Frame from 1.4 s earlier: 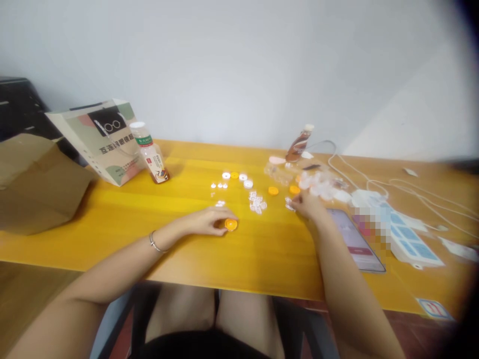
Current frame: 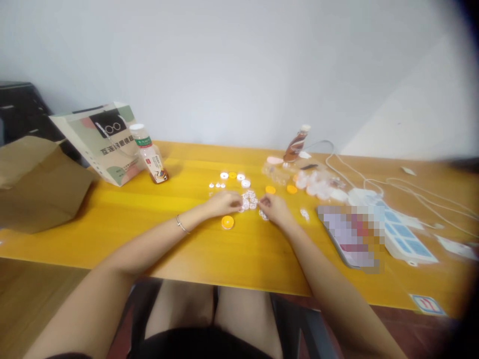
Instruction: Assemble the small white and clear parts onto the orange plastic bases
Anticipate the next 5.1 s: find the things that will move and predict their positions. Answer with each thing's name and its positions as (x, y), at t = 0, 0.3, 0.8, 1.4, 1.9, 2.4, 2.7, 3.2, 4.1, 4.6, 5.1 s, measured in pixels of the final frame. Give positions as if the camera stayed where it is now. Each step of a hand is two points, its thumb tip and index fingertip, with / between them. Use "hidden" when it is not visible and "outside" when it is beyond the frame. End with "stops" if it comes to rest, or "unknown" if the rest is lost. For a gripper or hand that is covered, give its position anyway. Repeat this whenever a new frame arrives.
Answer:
left hand: (241, 208)/(241, 208) (238, 206)/(239, 205) (235, 202)/(240, 200) (235, 198)/(241, 200) (233, 197)/(238, 193) (234, 196)/(234, 193) (235, 196)/(236, 193) (231, 193)/(235, 189) (236, 195)/(238, 193) stops
right hand: (260, 204)/(261, 204) (261, 200)/(264, 200) (257, 197)/(256, 194) (251, 197)/(251, 188) (243, 191)/(244, 189) (242, 196)/(241, 195) (239, 198)/(238, 197) (240, 199)/(238, 197) (238, 199)/(236, 201) (239, 200)/(236, 205) (237, 202)/(238, 209)

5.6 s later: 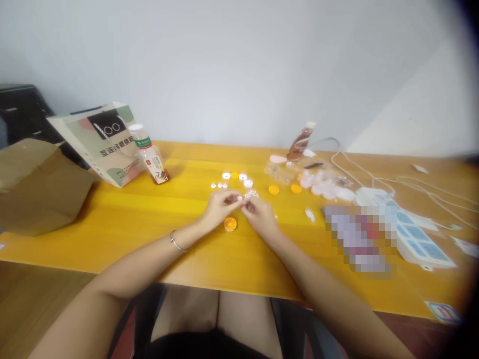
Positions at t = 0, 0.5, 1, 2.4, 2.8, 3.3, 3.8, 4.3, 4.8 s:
small white printed figure: hidden hidden hidden (241, 199) (241, 200) (232, 199) (232, 215) stops
left hand: (244, 202)/(242, 197) (240, 198)/(244, 194) (234, 199)/(237, 195) (239, 198)/(242, 194) (240, 200)/(240, 198) (235, 201)/(236, 198) (230, 216)/(234, 218) stops
right hand: (244, 207)/(241, 208) (242, 201)/(242, 199) (252, 193)/(256, 192) (241, 203)/(241, 197) (241, 203)/(242, 200) (234, 216)/(238, 205) (232, 228)/(236, 222) stops

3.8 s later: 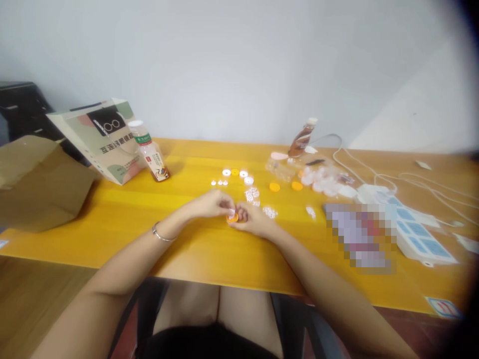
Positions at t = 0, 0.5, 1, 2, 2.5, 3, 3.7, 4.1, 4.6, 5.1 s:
orange round base with white underside: (233, 218) (233, 217) (233, 217) (233, 219) (233, 219) (237, 202) (242, 200) (245, 200) (246, 201) (245, 195)
small white printed figure: (232, 211) (233, 211) (233, 210) (233, 213) (233, 213) (234, 196) (236, 194) (238, 194) (240, 196) (244, 188)
left hand: (231, 213)/(235, 214) (233, 213)/(234, 214) (232, 211)/(233, 212) (233, 214)/(233, 217) (232, 214)/(233, 217) (235, 198)/(238, 195) (236, 196)/(241, 194) (237, 197)/(241, 194) (238, 198)/(244, 195) (242, 173)/(248, 165)
right hand: (233, 224)/(237, 218) (232, 223)/(238, 218) (233, 223)/(237, 218) (232, 223)/(236, 217) (232, 223)/(235, 217) (234, 208)/(235, 200) (237, 205)/(235, 195) (238, 204)/(237, 195) (241, 206)/(238, 196) (244, 197)/(244, 190)

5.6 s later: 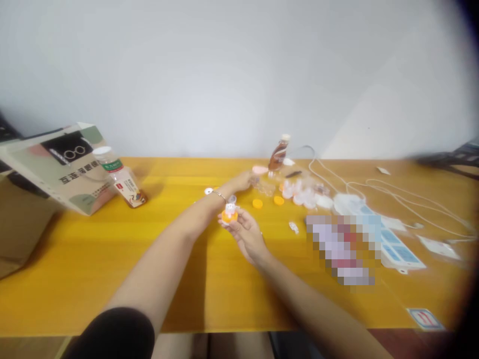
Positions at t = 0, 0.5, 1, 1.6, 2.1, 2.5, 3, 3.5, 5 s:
orange round base with white underside: (230, 216) (230, 218) (226, 224) (228, 227) (226, 226) (218, 235) (224, 228) stops
small white printed figure: (231, 208) (229, 210) (220, 219) (221, 220) (220, 219) (216, 224) stops
clear plastic dome cover: (254, 181) (216, 195) (218, 218) (219, 219) (218, 218) (216, 222) stops
left hand: (254, 181)/(262, 178) (215, 193)/(218, 182) (217, 222)/(221, 207) (220, 226)/(220, 213) (218, 222)/(223, 210) (213, 223)/(225, 214) (220, 223)/(215, 213) (216, 224)/(224, 211) (211, 220)/(214, 199)
right hand: (231, 221)/(232, 211) (229, 223)/(234, 213) (220, 232)/(230, 220) (221, 234)/(228, 221) (219, 232)/(226, 220) (223, 229)/(219, 227) (216, 234)/(224, 224) (221, 233)/(224, 226) (223, 228)/(222, 223)

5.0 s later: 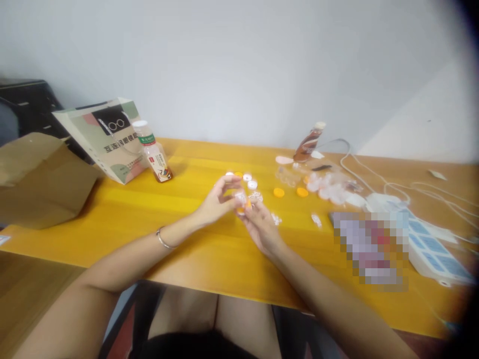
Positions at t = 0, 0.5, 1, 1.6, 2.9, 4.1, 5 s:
left hand: (238, 196)/(241, 178) (241, 198)/(240, 179) (241, 198)/(241, 179) (237, 201)/(245, 190) (243, 201)/(249, 195) (225, 246)/(238, 234) (217, 186)/(217, 185)
right hand: (248, 206)/(246, 202) (248, 206)/(245, 201) (250, 204)/(246, 201) (246, 209)/(246, 199) (247, 203)/(240, 205) (303, 183)/(305, 183) (243, 219)/(248, 224)

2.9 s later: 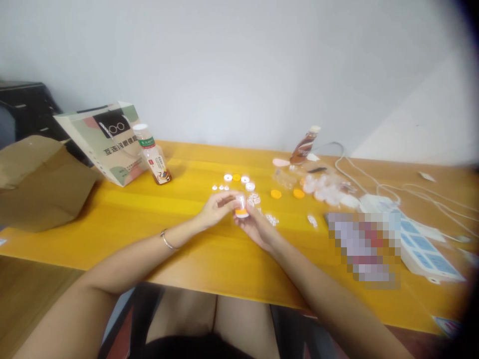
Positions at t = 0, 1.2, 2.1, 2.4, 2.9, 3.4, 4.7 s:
small white gear: (214, 187) (214, 187) (214, 188) (223, 192) (233, 222) stops
left hand: (242, 202)/(247, 196) (224, 246)/(237, 235) (215, 188)/(216, 187) (222, 191)/(223, 192) (233, 222)/(235, 221) (212, 191)/(214, 191) unknown
right hand: (245, 204)/(239, 206) (299, 185)/(301, 185) (241, 220)/(246, 225) stops

